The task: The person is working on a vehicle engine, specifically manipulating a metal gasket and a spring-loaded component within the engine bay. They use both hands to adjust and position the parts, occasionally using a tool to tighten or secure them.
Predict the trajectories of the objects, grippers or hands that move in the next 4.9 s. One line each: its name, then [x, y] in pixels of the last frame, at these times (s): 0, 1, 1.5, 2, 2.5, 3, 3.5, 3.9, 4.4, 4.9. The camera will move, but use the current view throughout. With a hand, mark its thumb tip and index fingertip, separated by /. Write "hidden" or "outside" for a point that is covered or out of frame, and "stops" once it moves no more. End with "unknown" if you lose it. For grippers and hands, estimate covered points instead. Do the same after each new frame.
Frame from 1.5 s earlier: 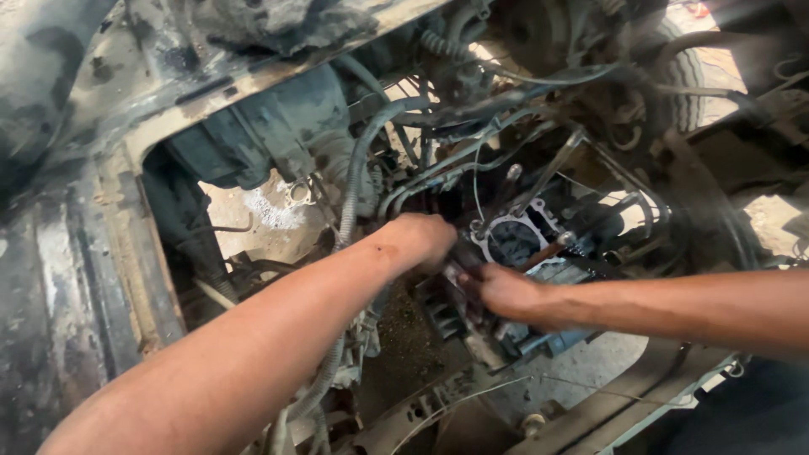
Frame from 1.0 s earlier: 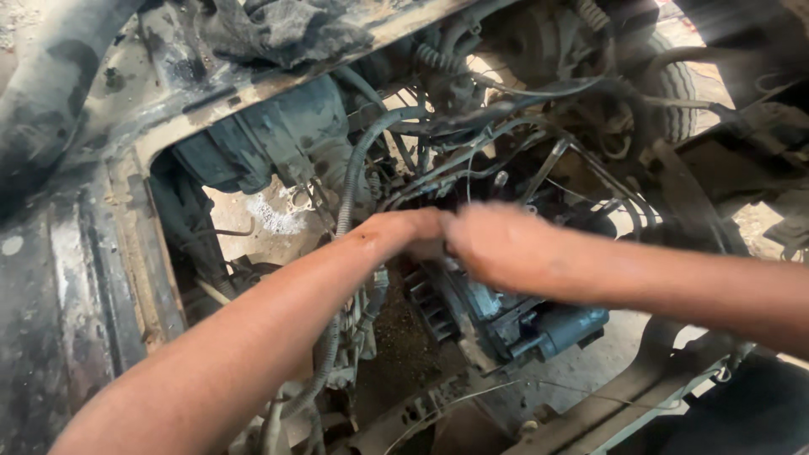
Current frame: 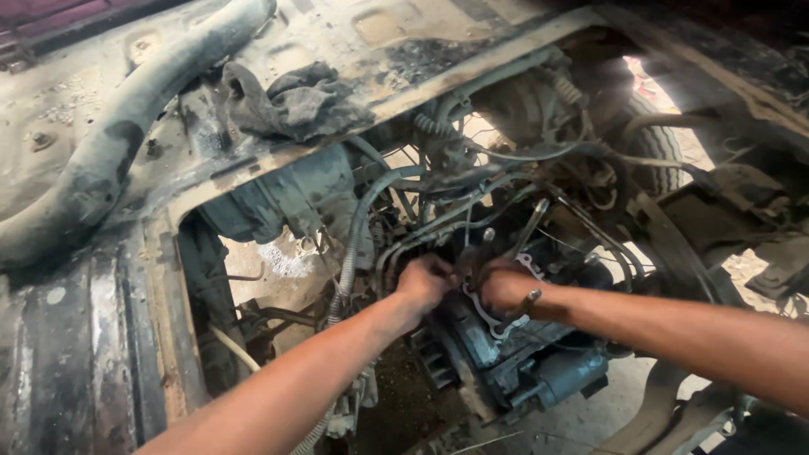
small cleaning brush with pale handle: [451, 277] [449, 279] [442, 275] [453, 282] [445, 276] [458, 284] [455, 280] [456, 285] [454, 287] [440, 262]
left hand: [453, 281]/[448, 275] [452, 300]/[436, 289] [446, 291]/[434, 282] [450, 301]/[444, 290] [450, 291]/[439, 281] [456, 305]/[448, 292] [452, 301]/[441, 289] [446, 301]/[446, 290] [450, 307]/[450, 292] [441, 278]/[435, 270]
right hand: [475, 285]/[465, 286] [457, 258]/[455, 262] [458, 259]/[456, 262] [460, 252]/[458, 266] [465, 254]/[461, 267] [460, 266]/[460, 264] [466, 253]/[463, 267] [465, 255]/[462, 271] [466, 255]/[466, 265] [500, 279]/[497, 274]

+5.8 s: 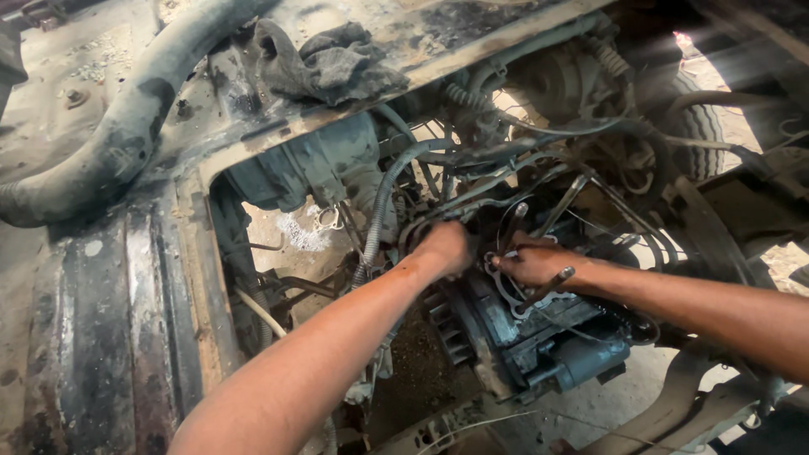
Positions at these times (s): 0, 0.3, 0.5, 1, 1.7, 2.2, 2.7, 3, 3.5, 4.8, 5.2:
small cleaning brush with pale handle: [470, 246] hidden hidden hidden hidden hidden hidden hidden hidden [502, 314] [492, 314]
left hand: [463, 256]/[460, 265] [468, 253]/[472, 256] [464, 258]/[463, 261] [459, 278]/[456, 279] [462, 262]/[468, 253] [462, 259]/[458, 264] [442, 268]/[444, 262] [449, 260]/[452, 259] [447, 274]/[447, 268] [486, 291]/[483, 289] [477, 299]/[473, 296]
right hand: [494, 262]/[501, 252] [498, 267]/[495, 258] [494, 268]/[494, 262] [487, 266]/[484, 257] [492, 267]/[493, 259] [496, 273]/[495, 258] [492, 270]/[497, 264] [493, 273]/[493, 262] [494, 274]/[498, 267] stops

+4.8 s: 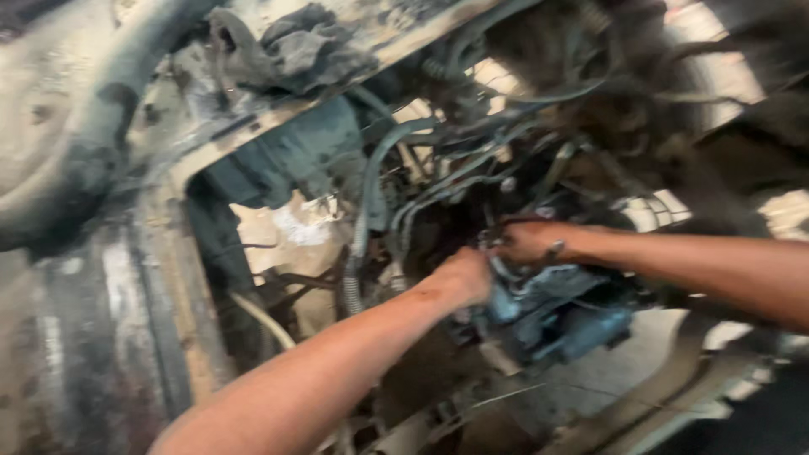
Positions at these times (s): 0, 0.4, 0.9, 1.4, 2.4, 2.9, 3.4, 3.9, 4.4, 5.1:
small cleaning brush with pale handle: [498, 298] [488, 299] [489, 296] [488, 298] [480, 319] [477, 321] [484, 345] [478, 344] [481, 334] [488, 364]
left hand: [480, 276]/[478, 274] [472, 284]/[468, 282] [480, 299]/[475, 296] [476, 286]/[470, 285] [470, 306]/[465, 303] [469, 291]/[466, 289] [480, 315]/[475, 313] [479, 318]/[474, 318] [479, 307]/[473, 307] [498, 342]/[490, 341]

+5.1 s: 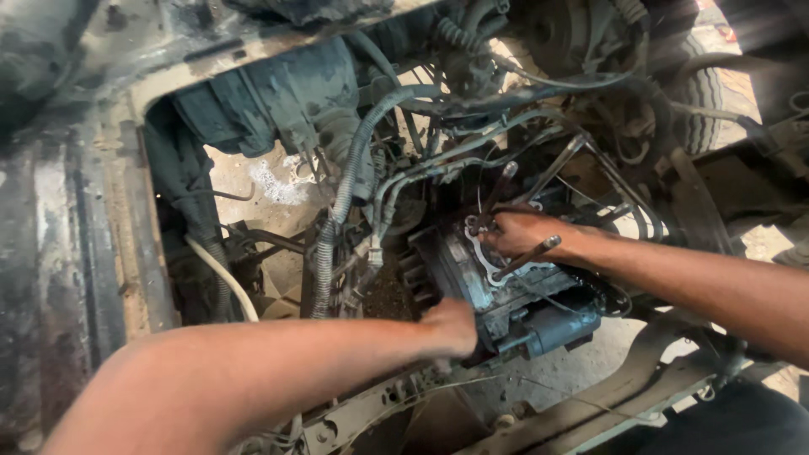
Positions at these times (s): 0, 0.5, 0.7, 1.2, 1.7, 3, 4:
small cleaning brush with pale handle: [460, 354] [469, 249] [479, 255] [461, 220] [469, 221] [484, 237] [466, 218]
left hand: [474, 333]/[466, 331] [487, 237]/[479, 245] [491, 244]/[489, 254] [440, 223]/[441, 223] [453, 231]/[457, 223] [461, 251]/[466, 258] [444, 228]/[450, 229]
right hand: [481, 235]/[484, 228] [488, 251]/[489, 242] [490, 266]/[496, 266] [511, 239]/[519, 228] [514, 246]/[517, 229] [515, 247]/[513, 229] [517, 246]/[511, 232]

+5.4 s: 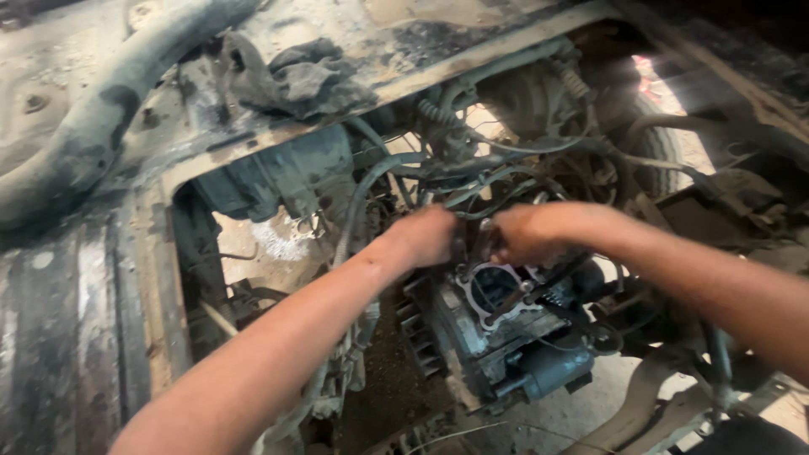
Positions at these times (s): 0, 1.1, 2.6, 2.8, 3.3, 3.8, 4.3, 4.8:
small cleaning brush with pale handle: [455, 243] [468, 244] stops
left hand: [447, 247]/[445, 243] [482, 254]/[477, 245] [470, 259]/[478, 245] [468, 259]/[478, 243] [476, 257]/[486, 244] stops
right hand: [498, 260]/[512, 261] [502, 239]/[502, 229] [501, 243]/[506, 237] [493, 251]/[485, 247] [504, 235]/[502, 233] [503, 227]/[499, 226] [503, 241]/[497, 240] [503, 242]/[496, 242]

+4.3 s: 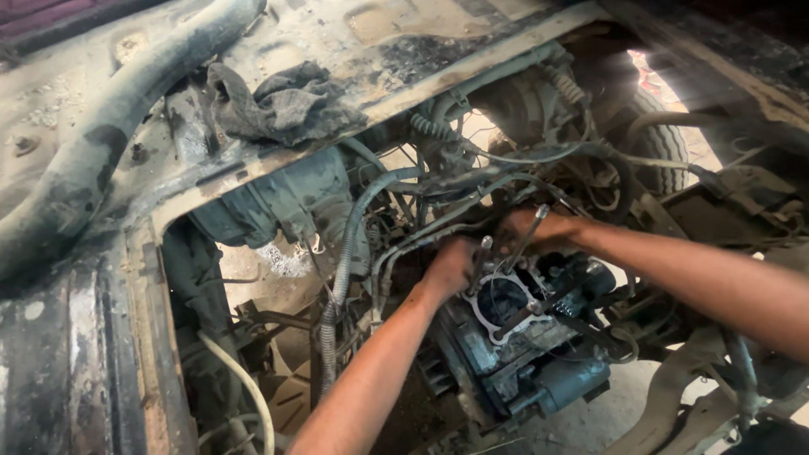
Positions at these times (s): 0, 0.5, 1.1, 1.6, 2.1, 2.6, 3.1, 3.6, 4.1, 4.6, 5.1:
left hand: [478, 268]/[489, 258] [477, 269]/[487, 259] [473, 272]/[483, 262] [469, 268]/[471, 262] [471, 278]/[486, 265] [462, 275]/[469, 270] [481, 269]/[489, 262] [469, 277]/[480, 267] [472, 276]/[478, 272] [473, 277]/[476, 255] [474, 281]/[465, 255]
right hand: [505, 252]/[499, 250] [505, 253]/[498, 253] [503, 258]/[510, 261] [497, 246]/[496, 257] [507, 257]/[502, 259] [495, 268]/[503, 268] [498, 264]/[470, 241] [505, 264]/[495, 257] [512, 268]/[501, 261] [505, 267]/[496, 260] [506, 265]/[506, 259]

